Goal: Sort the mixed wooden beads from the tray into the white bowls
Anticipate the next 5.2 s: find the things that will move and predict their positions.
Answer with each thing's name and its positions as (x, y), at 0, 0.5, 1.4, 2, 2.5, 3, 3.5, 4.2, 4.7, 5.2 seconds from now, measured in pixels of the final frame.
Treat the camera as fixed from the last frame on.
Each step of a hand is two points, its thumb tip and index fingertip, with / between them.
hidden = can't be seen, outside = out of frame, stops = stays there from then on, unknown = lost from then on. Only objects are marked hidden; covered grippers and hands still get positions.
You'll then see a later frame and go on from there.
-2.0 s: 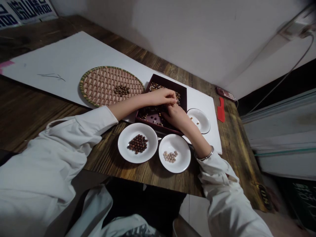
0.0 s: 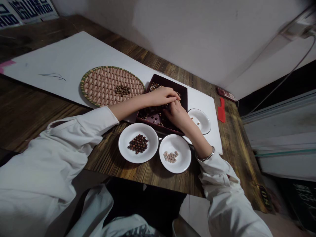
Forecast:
left hand: (175, 99)/(180, 101) (174, 96)/(180, 98) (170, 84)/(175, 83) (166, 79)/(169, 79) (166, 79)/(169, 79) (167, 81)/(171, 82) (167, 81)/(172, 83) (169, 80)/(171, 82) (167, 80)/(171, 82) (172, 81)/(173, 86)
right hand: (164, 110)/(166, 99) (164, 110)/(167, 95) (165, 107)/(170, 86) (162, 110)/(163, 86) (162, 111)/(159, 87) (162, 111)/(158, 88) (162, 113)/(156, 90) (161, 115)/(153, 91) (161, 115)/(154, 92) (163, 109)/(160, 89)

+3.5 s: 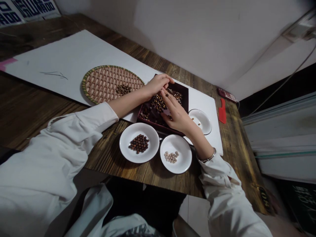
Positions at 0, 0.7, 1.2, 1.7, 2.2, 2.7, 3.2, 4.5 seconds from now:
left hand: (168, 81)/(173, 83) (170, 80)/(173, 82) (168, 80)/(172, 82) (173, 81)/(174, 86) (179, 89)/(177, 90) (181, 92)/(178, 92) (182, 84)/(174, 93) (168, 119)/(164, 115)
right hand: (163, 113)/(158, 90) (162, 115)/(155, 91) (162, 115)/(155, 92) (164, 109)/(161, 89) (167, 105)/(166, 90) (168, 105)/(166, 92) (167, 105)/(166, 91) (160, 115)/(160, 106)

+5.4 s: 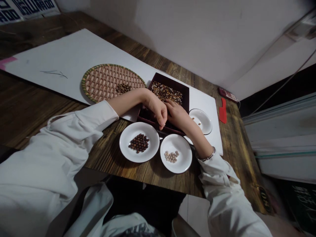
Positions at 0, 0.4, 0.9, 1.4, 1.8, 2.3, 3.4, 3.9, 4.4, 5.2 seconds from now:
left hand: (162, 128)/(161, 126) (160, 130)/(159, 129) (158, 130)/(158, 131) (163, 126)/(163, 127) (156, 132)/(156, 131) (160, 130)/(159, 129) (180, 112)/(172, 124) (168, 116)/(173, 125) (166, 113)/(174, 117) (171, 112)/(175, 113)

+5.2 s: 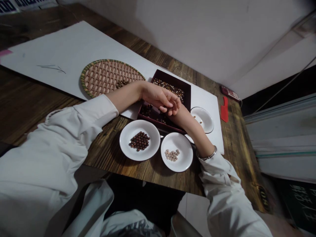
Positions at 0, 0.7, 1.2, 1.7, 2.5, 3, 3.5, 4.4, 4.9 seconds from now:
left hand: (173, 110)/(176, 111) (177, 105)/(181, 106) (182, 100)/(179, 105) (185, 96)/(174, 105) (172, 103)/(185, 107) (177, 103)/(185, 107) (183, 99)/(174, 107) (175, 107)/(184, 111) (175, 108)/(182, 111)
right hand: (158, 108)/(159, 100) (165, 110)/(160, 104) (166, 111)/(161, 102) unknown

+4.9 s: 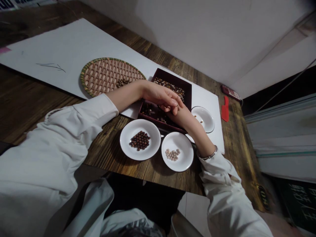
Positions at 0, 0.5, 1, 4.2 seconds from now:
left hand: (176, 107)/(183, 110) (176, 109)/(175, 111) (174, 109)/(178, 111) (166, 119)/(168, 119)

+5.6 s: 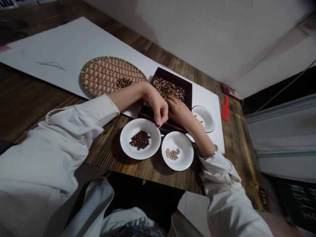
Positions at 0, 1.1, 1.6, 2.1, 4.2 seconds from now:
left hand: (159, 125)/(161, 124) (163, 124)/(164, 124) (161, 126)/(162, 127) (160, 126)/(161, 128) (169, 123)/(167, 126)
right hand: (165, 109)/(163, 99) (165, 110)/(164, 99) (165, 109)/(164, 99) (165, 109)/(163, 99) (162, 112)/(164, 107)

